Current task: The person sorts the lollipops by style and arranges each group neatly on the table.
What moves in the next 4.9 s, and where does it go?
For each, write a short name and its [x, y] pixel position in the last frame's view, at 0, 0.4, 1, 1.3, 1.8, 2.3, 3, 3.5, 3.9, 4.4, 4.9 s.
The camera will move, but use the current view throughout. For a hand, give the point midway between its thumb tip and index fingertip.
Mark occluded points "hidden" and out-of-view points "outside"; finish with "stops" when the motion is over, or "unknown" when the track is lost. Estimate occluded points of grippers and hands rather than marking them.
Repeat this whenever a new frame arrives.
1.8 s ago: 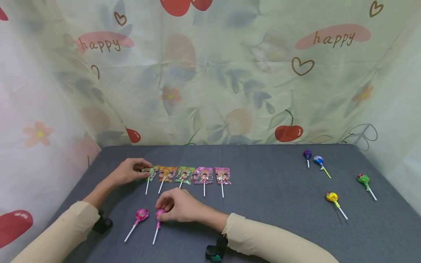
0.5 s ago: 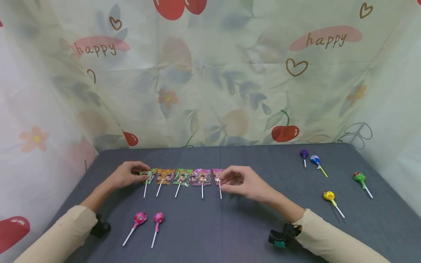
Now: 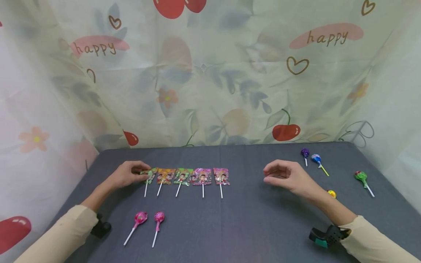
yellow round lollipop: [332, 195] [332, 195] [332, 195] [336, 200] [334, 198] [315, 190] [287, 190] [258, 199] [230, 208] [198, 215] [177, 220]
right hand: [264, 174] [301, 174] [324, 186] [322, 189] [320, 187] [304, 180] [281, 180] [254, 189] [227, 198] [197, 205] [178, 211]

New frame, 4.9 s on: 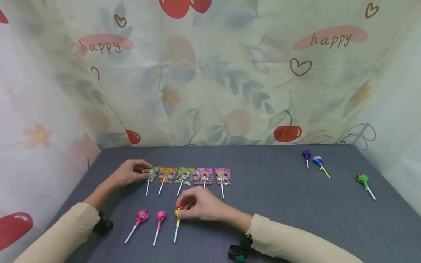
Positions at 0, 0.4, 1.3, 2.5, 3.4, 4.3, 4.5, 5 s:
right hand: [179, 210] [176, 212] [179, 208] [270, 188] [313, 159] stops

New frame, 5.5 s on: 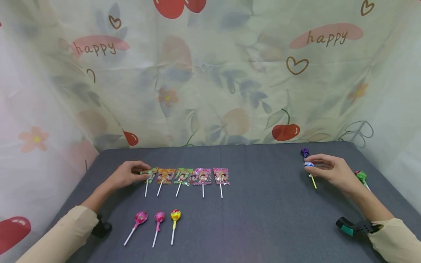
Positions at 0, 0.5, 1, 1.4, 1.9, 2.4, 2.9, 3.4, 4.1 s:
blue round lollipop with yellow stick: [310, 172] [290, 180] [259, 194] [238, 204] [213, 215] [194, 221] stops
right hand: [302, 164] [283, 171] [255, 185] [234, 194] [210, 205] [192, 211] [190, 212] [191, 209] [241, 195]

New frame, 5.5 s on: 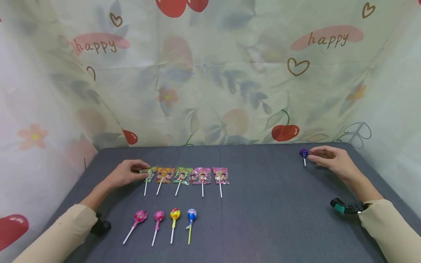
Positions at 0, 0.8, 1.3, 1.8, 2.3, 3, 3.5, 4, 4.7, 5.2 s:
purple round lollipop: [305, 156] [304, 155] [304, 157] [306, 158] [304, 159] [282, 173] [267, 184] [252, 196] [232, 216] [211, 221]
right hand: [307, 154] [299, 149] [298, 151] [300, 150] [299, 152] [278, 166] [263, 176] [249, 188] [229, 206] [210, 212]

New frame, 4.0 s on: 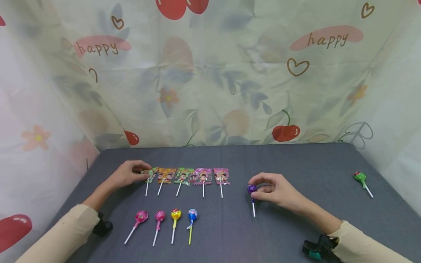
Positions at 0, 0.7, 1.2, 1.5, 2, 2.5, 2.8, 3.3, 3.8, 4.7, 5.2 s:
purple round lollipop: [253, 197] [232, 216] [212, 221] [208, 221] stops
right hand: [250, 188] [230, 206] [210, 212] [206, 211] [205, 212] [211, 209] [228, 203] [270, 191] [309, 181] [351, 168] [349, 173]

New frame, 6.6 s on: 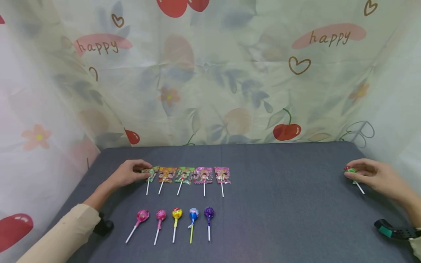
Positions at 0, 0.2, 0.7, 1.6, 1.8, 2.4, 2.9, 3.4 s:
green round lollipop: [354, 178] [346, 177] [326, 179] [281, 189] [271, 195] [246, 205] [232, 211] [226, 217]
right hand: [340, 169] [333, 169] [317, 171] [275, 179] [266, 184] [244, 195] [229, 201] [224, 205]

